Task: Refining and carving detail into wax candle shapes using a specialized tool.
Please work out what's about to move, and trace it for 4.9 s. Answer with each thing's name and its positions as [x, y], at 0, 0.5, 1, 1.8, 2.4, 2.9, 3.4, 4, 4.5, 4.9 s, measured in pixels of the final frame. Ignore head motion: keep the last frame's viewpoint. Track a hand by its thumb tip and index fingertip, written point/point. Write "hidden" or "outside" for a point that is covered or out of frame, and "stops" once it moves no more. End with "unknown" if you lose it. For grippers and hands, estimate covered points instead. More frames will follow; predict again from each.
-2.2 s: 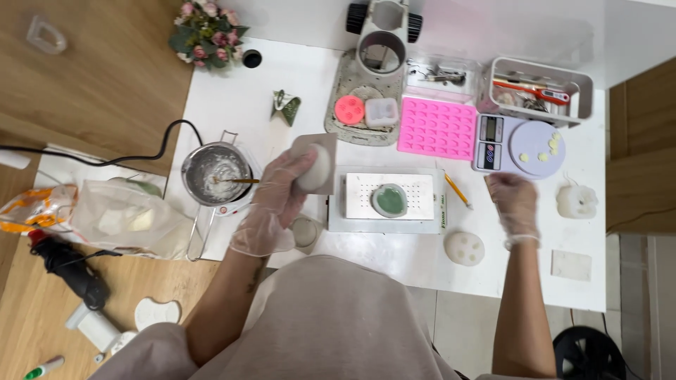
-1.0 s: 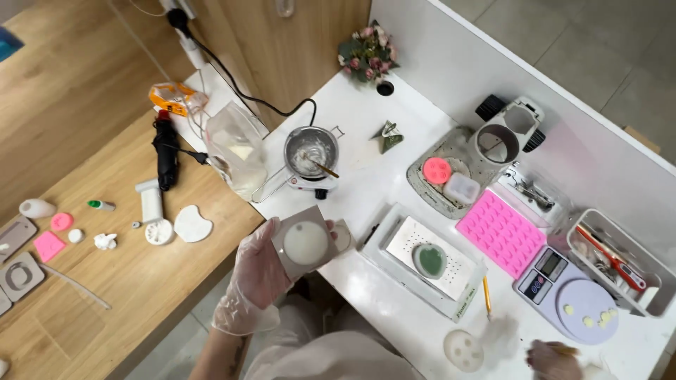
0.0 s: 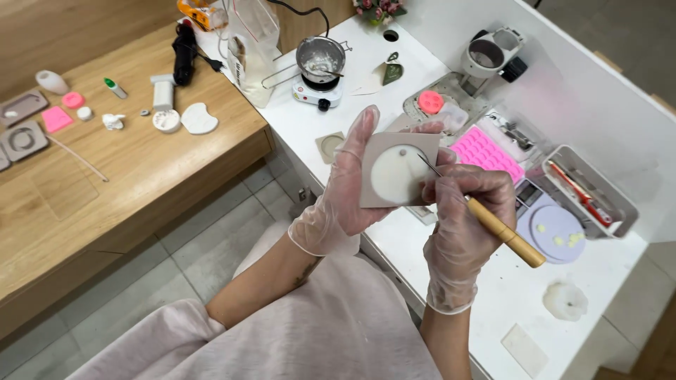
gray square silicone mold: [399, 170] [386, 159] [377, 146] [367, 141] stops
white wax disc with a hole: [399, 174] [383, 163] [375, 149] [364, 144] [361, 142] [362, 144] stops
wooden-handled carving tool: [486, 217] [453, 198] [444, 180] [430, 175] [420, 173] stops
left hand: [368, 109]/[438, 123] [364, 109]/[423, 121] [354, 105]/[409, 109] [340, 106]/[396, 104] [337, 97]/[388, 98] [336, 96]/[388, 102] stops
right hand: [443, 182]/[461, 188] [412, 165]/[425, 174] [404, 148]/[417, 157] [393, 146]/[406, 155] [384, 144]/[395, 152] [385, 141]/[394, 150] [387, 139]/[394, 150] [387, 144]/[396, 153] stops

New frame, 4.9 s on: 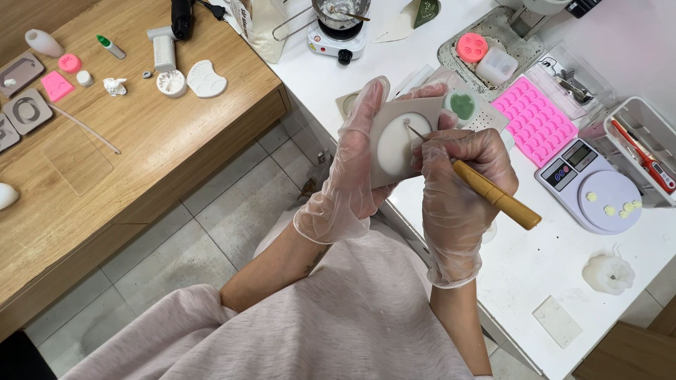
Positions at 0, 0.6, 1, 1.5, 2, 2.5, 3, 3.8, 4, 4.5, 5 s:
gray square silicone mold: [405, 142] [404, 144] [407, 147] [405, 149] [405, 147] [414, 144] [411, 146] [407, 175] [408, 175] [421, 159] [414, 160]
white wax disc with a hole: [404, 146] [404, 147] [404, 149] [405, 151] [404, 151] [412, 146] [411, 150] [409, 175] [410, 177] [423, 161] [415, 161]
wooden-handled carving tool: [476, 182] [494, 180] [421, 212] [432, 214] [472, 192] [485, 190] [483, 186] [486, 171] [487, 171] [490, 175] [488, 177]
left hand: [372, 82]/[440, 90] [367, 83]/[437, 92] [371, 89]/[423, 101] [364, 90]/[424, 100] [354, 99]/[399, 111] [384, 108]/[394, 115] [394, 105]/[398, 119] [414, 132]/[410, 144] [411, 130]/[407, 143] [407, 130]/[409, 136] [404, 125]/[407, 134]
right hand: [431, 144]/[446, 158] [452, 136]/[465, 139] [408, 169]/[411, 150] [422, 169]/[412, 158] [437, 161]/[432, 167] [448, 159]/[451, 162] [445, 155]/[445, 153] [444, 147]/[448, 150] [443, 146]/[447, 151] [462, 132]/[461, 153] [457, 139]/[456, 149]

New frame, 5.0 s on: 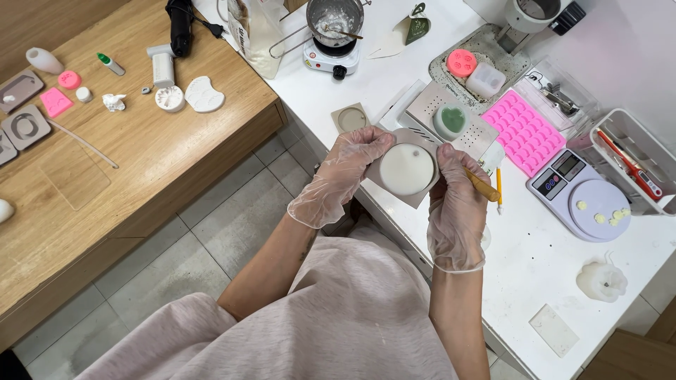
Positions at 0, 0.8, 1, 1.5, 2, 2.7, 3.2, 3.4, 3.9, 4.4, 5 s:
gray square silicone mold: [406, 168] [411, 152] [404, 144] [395, 169] [388, 167] [385, 167] [384, 171] [385, 173] [411, 160] [410, 161] [392, 156]
white wax disc with a hole: [407, 169] [411, 153] [403, 146] [393, 169] [385, 165] [381, 164] [379, 167] [381, 171] [399, 161] [396, 163] [388, 154]
wooden-handled carving tool: [477, 183] [469, 181] [467, 182] [462, 174] [457, 175] [446, 171] [439, 171] [438, 172] [454, 175] [447, 182] [453, 186]
left hand: [395, 134]/[399, 143] [387, 119]/[396, 130] [372, 126]/[387, 133] [377, 142]/[390, 155] [371, 125]/[379, 142] [370, 132]/[375, 142] [372, 132]/[372, 139] [376, 131]/[378, 142] [422, 185]/[411, 127] [413, 171]/[405, 126] [368, 127]/[377, 137]
right hand: [446, 146]/[446, 156] [452, 146]/[444, 156] [445, 143]/[438, 153] [422, 152]/[426, 154] [422, 155]/[424, 162] [413, 153]/[417, 162] [402, 173]/[413, 165] [401, 174]/[414, 164] [416, 159]/[430, 155] [416, 156]/[426, 151] [420, 158]/[422, 156]

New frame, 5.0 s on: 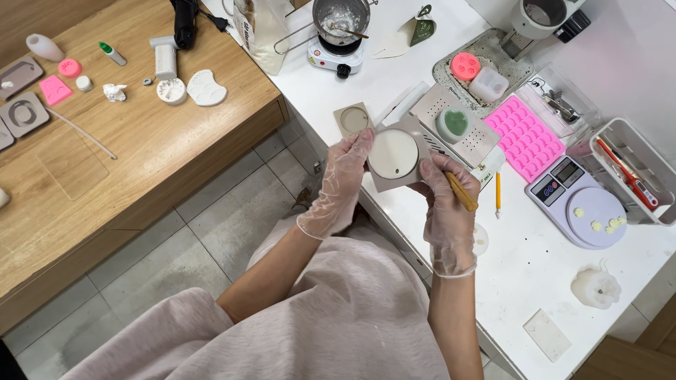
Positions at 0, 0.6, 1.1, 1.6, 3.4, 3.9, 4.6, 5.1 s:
gray square silicone mold: [397, 155] [394, 181] [385, 171] [445, 145] [520, 268] stops
white wax disc with a hole: [393, 153] [395, 175] [365, 158] [426, 148] [383, 165] [388, 175] [400, 167] [408, 160]
wooden-handled carving tool: [457, 188] [463, 180] [463, 180] [444, 169] hidden hidden [471, 199] [454, 199]
left hand: [374, 125]/[382, 136] [391, 132]/[393, 151] [381, 125]/[387, 138] [418, 112]/[441, 111] [377, 106]/[443, 116] [380, 116]/[443, 126] [373, 114]/[412, 91] [376, 119]/[432, 106]
right hand: [425, 159]/[427, 157] [428, 160]/[426, 160] [429, 160]/[424, 148] [441, 149]/[452, 129] unknown

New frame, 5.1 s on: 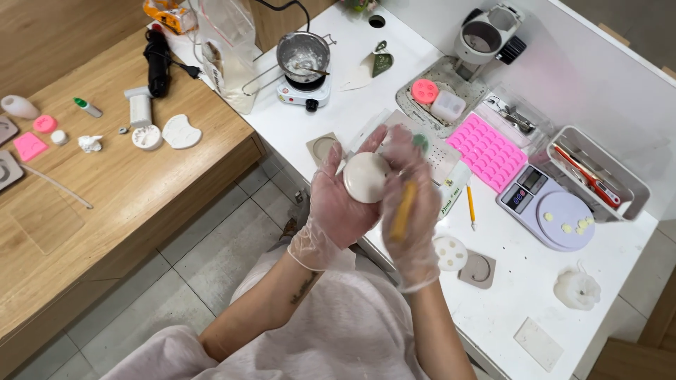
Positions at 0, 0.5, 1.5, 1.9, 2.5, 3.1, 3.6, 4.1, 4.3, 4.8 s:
white wax disc with a hole: [367, 177] [350, 170] [370, 173] [401, 175] [400, 180] [389, 165] [385, 156] [373, 145] [379, 147] [383, 148]
wooden-handled carving tool: [402, 208] [363, 269] [416, 209] [446, 197] [442, 165] [442, 140] [457, 143] [442, 173] [439, 161] [427, 179]
left hand: [333, 143]/[382, 128] [318, 134]/[367, 109] [349, 138]/[377, 119] [397, 178]/[397, 168] [403, 182]/[400, 176] [393, 167]/[390, 162] [381, 149]/[383, 145] [360, 135]/[368, 135] [366, 139]/[376, 137] [374, 143]/[380, 137]
right hand: [391, 175]/[385, 152] [337, 237]/[345, 199] [391, 188]/[396, 174] [421, 173]/[437, 159] [414, 173]/[410, 161] [398, 141]/[401, 140] [415, 128]/[402, 123] [412, 139]/[398, 127] [407, 131]/[396, 117] [402, 157]/[405, 144]

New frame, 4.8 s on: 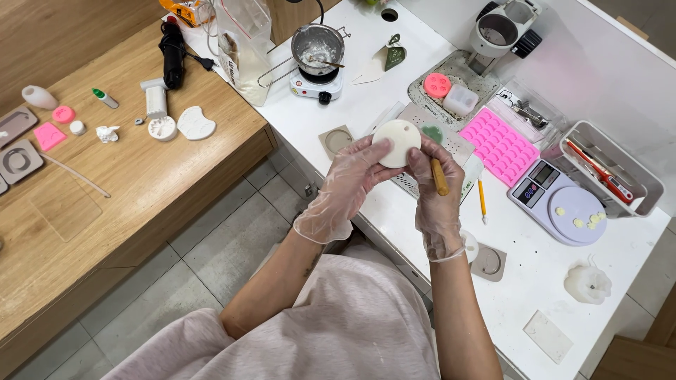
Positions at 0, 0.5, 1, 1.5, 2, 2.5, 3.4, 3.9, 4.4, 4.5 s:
white wax disc with a hole: [396, 144] [427, 156] [517, 249] [557, 329] [533, 217] [599, 203] stops
wooden-handled carving tool: [438, 175] [477, 178] [545, 280] [570, 364] [539, 229] [606, 208] [669, 324] [573, 372] [574, 360] [576, 356]
translucent rectangular mold: [548, 336] [548, 336] [548, 336] [548, 336] [548, 336] [548, 336] [548, 336] [548, 336] [534, 320] [531, 315]
left hand: [385, 138]/[391, 133] [424, 156]/[421, 144] [500, 251]/[506, 226] [469, 262]/[465, 253] [421, 237]/[418, 234] [405, 223]/[406, 224] [412, 222]/[413, 222] [429, 240]/[431, 241] [424, 243]/[426, 243] [424, 243]/[426, 244]
right hand: [413, 153]/[416, 140] [448, 157]/[444, 153] [520, 258]/[517, 248] [555, 338]/[559, 335] [534, 220]/[538, 217] [597, 205]/[598, 203] [665, 301]/[655, 303] [573, 360]/[571, 369] [570, 342]/[561, 344] [569, 336]/[557, 335]

